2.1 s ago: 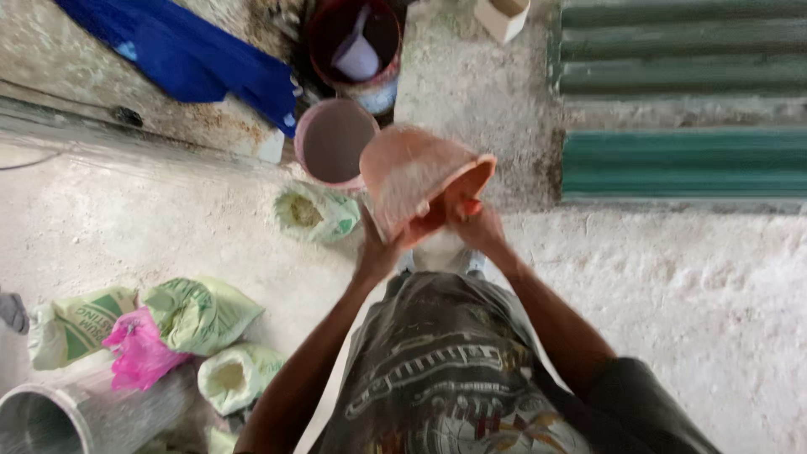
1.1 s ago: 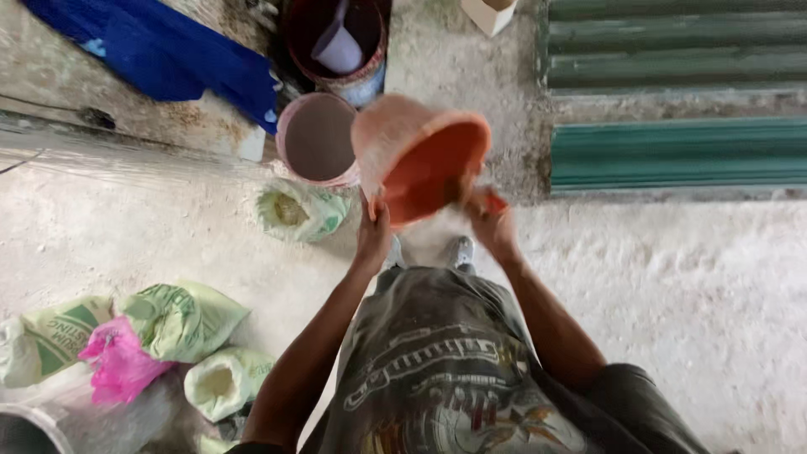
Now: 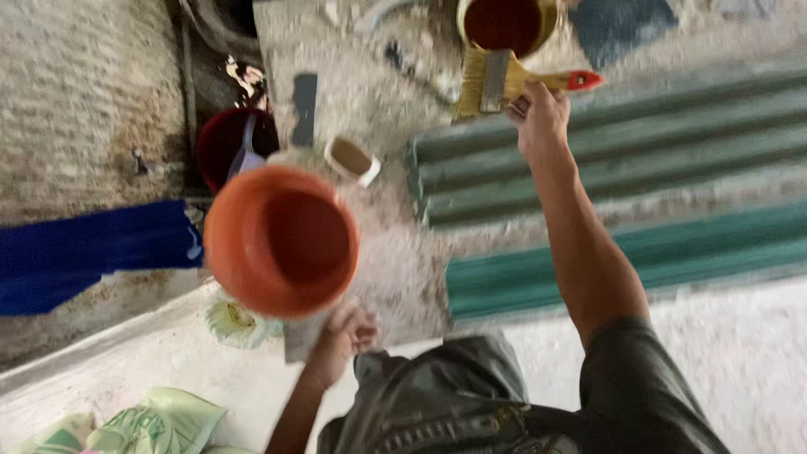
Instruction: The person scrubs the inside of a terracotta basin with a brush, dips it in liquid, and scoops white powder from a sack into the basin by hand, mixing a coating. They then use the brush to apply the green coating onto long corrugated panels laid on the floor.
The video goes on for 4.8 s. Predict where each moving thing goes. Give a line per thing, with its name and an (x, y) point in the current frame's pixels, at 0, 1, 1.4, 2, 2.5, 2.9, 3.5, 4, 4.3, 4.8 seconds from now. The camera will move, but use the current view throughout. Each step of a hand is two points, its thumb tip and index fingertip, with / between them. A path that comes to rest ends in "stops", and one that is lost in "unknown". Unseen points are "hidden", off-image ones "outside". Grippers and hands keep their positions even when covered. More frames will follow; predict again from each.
paintbrush with red-tipped handle: (514, 81) (499, 12) hidden hidden hidden hidden hidden hidden hidden hidden
small white plastic container: (352, 160) (411, 205) (356, 368) (207, 426) (220, 381) (228, 340) (259, 339) (246, 315) (246, 328) (242, 315)
green sack of yellowish debris: (242, 322) (242, 322) (242, 322) (242, 322) (242, 322) (242, 322) (266, 318) (265, 316) (266, 314) (274, 307)
left hand: (351, 305)/(363, 301) (427, 234)/(414, 228) (377, 388)/(374, 372) (235, 406)/(244, 387) (240, 369)/(250, 358) (232, 328)/(244, 325) (253, 324)/(268, 317) (238, 299)/(257, 286) (238, 314)/(256, 299) (243, 302)/(254, 293)
right hand: (528, 75)/(530, 75) (457, 213)/(450, 178) (379, 390)/(385, 313) (235, 413)/(239, 383) (262, 337)/(283, 331) (267, 307)/(294, 289) (307, 299)/(315, 287) (283, 284)/(288, 270) (303, 276)/(307, 265) (295, 287)/(303, 277)

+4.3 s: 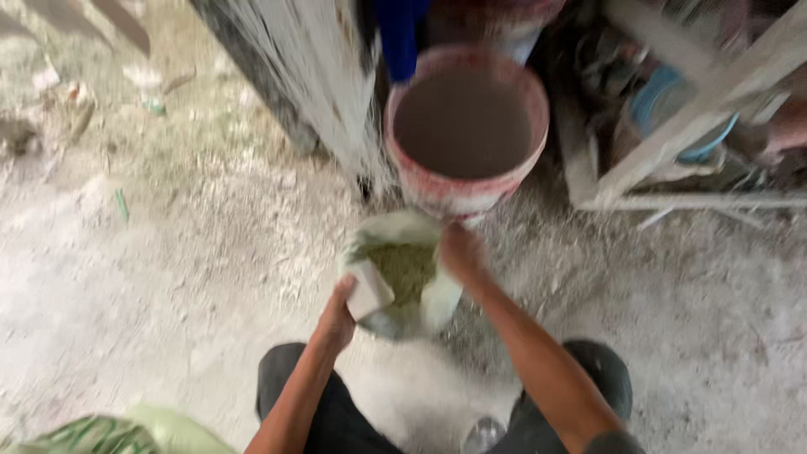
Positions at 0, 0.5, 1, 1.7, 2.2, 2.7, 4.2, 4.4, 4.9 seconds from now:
small white plastic container: (367, 289) (359, 269) (406, 262) (406, 270) (394, 269) (410, 268) (412, 277) (419, 270) (439, 271)
left hand: (346, 271)/(367, 263) (353, 258)/(360, 256) (403, 237)/(413, 242) (414, 242)/(399, 255) (397, 236)/(407, 242) (400, 235)/(415, 241) (394, 253)/(403, 255) (403, 247)/(417, 250) (442, 240)/(446, 236)
right hand: (442, 244)/(447, 231) (422, 264)/(429, 254) (409, 238)/(399, 241) (410, 239)/(424, 242) (435, 226)/(432, 216) (425, 237)/(432, 223) (427, 271)/(438, 260) (438, 265)/(440, 280) (644, 150)/(658, 148)

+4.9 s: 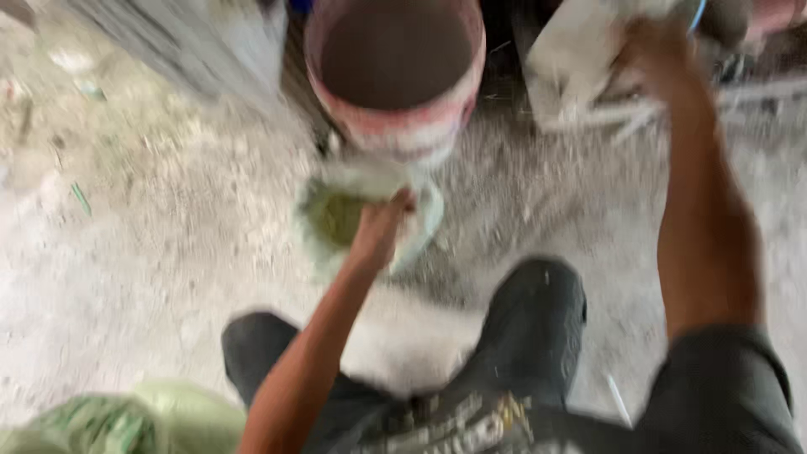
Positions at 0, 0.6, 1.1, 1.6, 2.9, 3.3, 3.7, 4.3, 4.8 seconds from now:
small white plastic container: (403, 221) (399, 156) (510, 187) outside outside outside outside (688, 118) (709, 9)
left hand: (400, 188)/(406, 183) (423, 134)/(419, 132) (471, 133)/(433, 127) (534, 60)/(527, 109) (787, 34)/outside (746, 83)/(648, 91) outside/(598, 49) (579, 130)/(502, 158) (562, 43)/(497, 101)
right hand: (602, 56)/(618, 52) (589, 69)/(601, 50) (529, 165)/(492, 202) outside/(757, 27) outside/(789, 17) outside outside/(743, 111) (696, 6)/outside outside

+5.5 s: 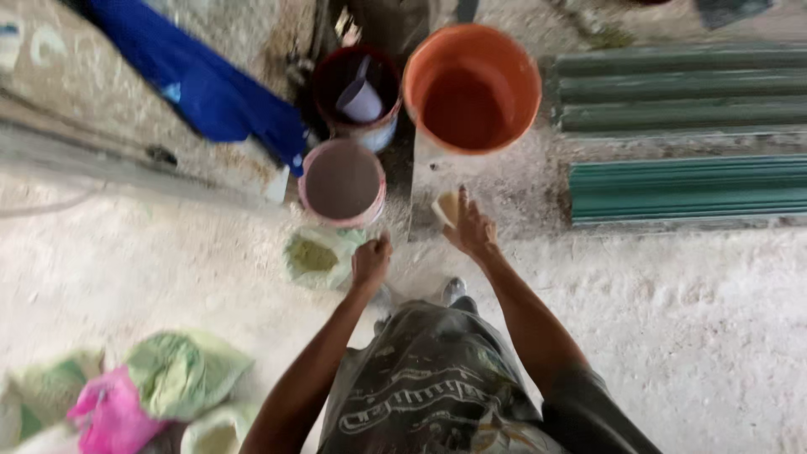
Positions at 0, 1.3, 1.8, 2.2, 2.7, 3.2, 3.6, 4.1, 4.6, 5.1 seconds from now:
orange plastic basin: (472, 90) (468, 94) (466, 111) (379, 177) (325, 207) (341, 181) (354, 182) (349, 179) (345, 175) (340, 162)
small white plastic container: (448, 209) (529, 2) outside stops
lavender plastic water dipper: (359, 100) (359, 100) (359, 100) (359, 100) (359, 100) (365, 123) (369, 123) (378, 93) (361, 99) (360, 103)
left hand: (394, 234)/(387, 243) (435, 169)/(406, 174) (404, 151)/(404, 168) (337, 217)/(330, 202) (312, 270)/(308, 263) (330, 244)/(330, 244) (345, 243)/(343, 241) (346, 235)/(342, 232) (346, 228)/(339, 225) (344, 206)/(331, 204)
right hand: (444, 227)/(469, 185) (509, 38)/(547, 3) (516, 89)/(524, 109) (423, 145)/(440, 155) (357, 108)/(364, 115) (384, 117)/(368, 95) (384, 120)/(389, 115) (387, 126)/(394, 114) (373, 112)/(384, 131) (377, 122)/(392, 131)

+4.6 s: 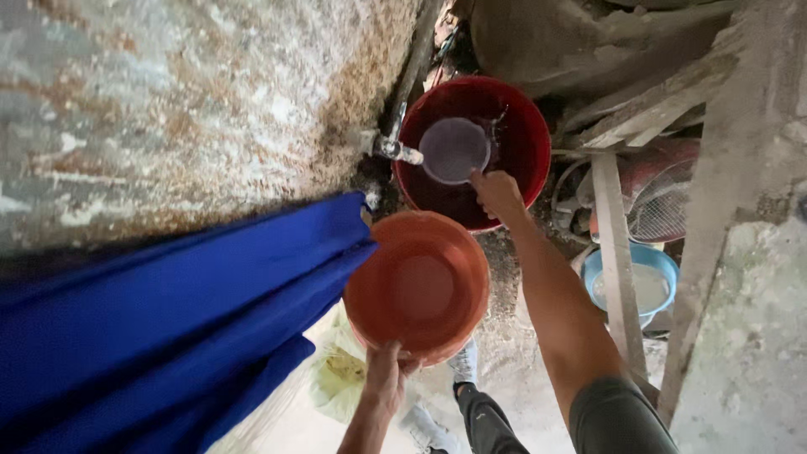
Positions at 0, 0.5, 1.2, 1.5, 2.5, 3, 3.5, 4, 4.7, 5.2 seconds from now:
orange plastic basin: (416, 288) (412, 266) (409, 282) (410, 280) (416, 281) (420, 382) outside outside outside outside
lavender plastic water dipper: (455, 151) (463, 180) (472, 224) (476, 228) (480, 176) (482, 164) (482, 164) hidden hidden hidden
left hand: (399, 341)/(388, 324) (401, 311)/(381, 292) (393, 316)/(382, 299) (394, 317)/(389, 304) (388, 324)/(387, 318) (389, 402)/(385, 385) outside outside outside outside
right hand: (468, 169)/(476, 197) (482, 209)/(499, 217) (491, 263)/(513, 255) (490, 271)/(510, 263) (485, 215)/(490, 198) (433, 300)/(452, 287) (375, 390)/(390, 373) (315, 412)/(329, 398) outside outside

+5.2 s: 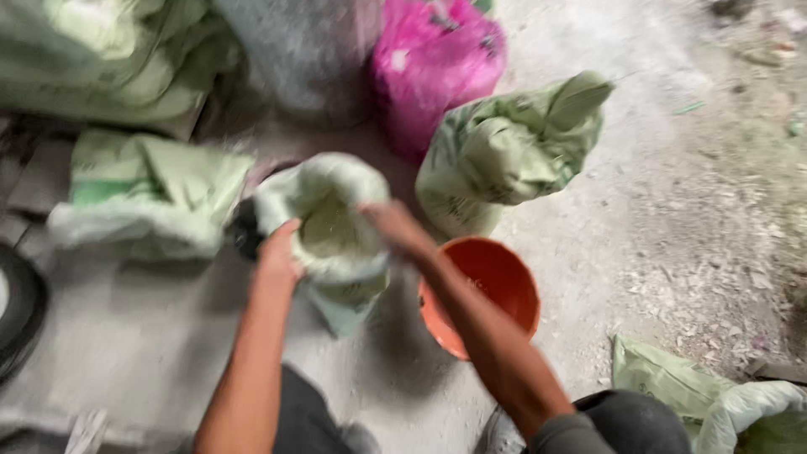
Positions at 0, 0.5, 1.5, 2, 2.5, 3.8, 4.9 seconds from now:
green sack of white powder: (325, 227) (363, 235) (353, 233) (346, 236) (358, 238) (361, 240) (364, 234)
left hand: (310, 216)/(310, 221) (346, 265)/(333, 259) (314, 228)/(274, 235) (289, 216)/(285, 225) (332, 241)/(286, 240) (344, 278)/(346, 288) (346, 258)/(342, 270)
right hand: (364, 200)/(364, 211) (386, 251)/(401, 221) (384, 180)/(396, 173) (390, 186)/(399, 180) (360, 234)/(357, 224) (413, 234)/(396, 237) (472, 259)/(482, 265)

